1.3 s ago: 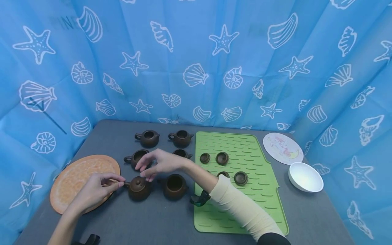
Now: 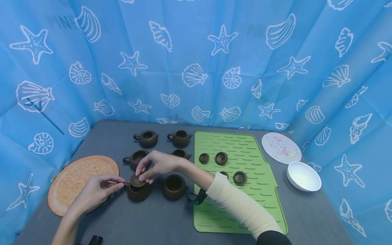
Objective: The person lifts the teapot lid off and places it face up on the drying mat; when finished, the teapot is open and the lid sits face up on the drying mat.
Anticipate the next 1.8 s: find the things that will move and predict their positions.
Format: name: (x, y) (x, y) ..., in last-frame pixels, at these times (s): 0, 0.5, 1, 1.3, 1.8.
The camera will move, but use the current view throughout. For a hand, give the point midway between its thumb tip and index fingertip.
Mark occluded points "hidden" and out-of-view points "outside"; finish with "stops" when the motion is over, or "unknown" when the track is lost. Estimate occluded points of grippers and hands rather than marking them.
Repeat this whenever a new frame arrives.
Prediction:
brown clay teapot lid: (138, 180) (157, 171) (196, 147) (216, 146) (236, 148)
right hand: (143, 179) (162, 168) (199, 145) (219, 145) (239, 148)

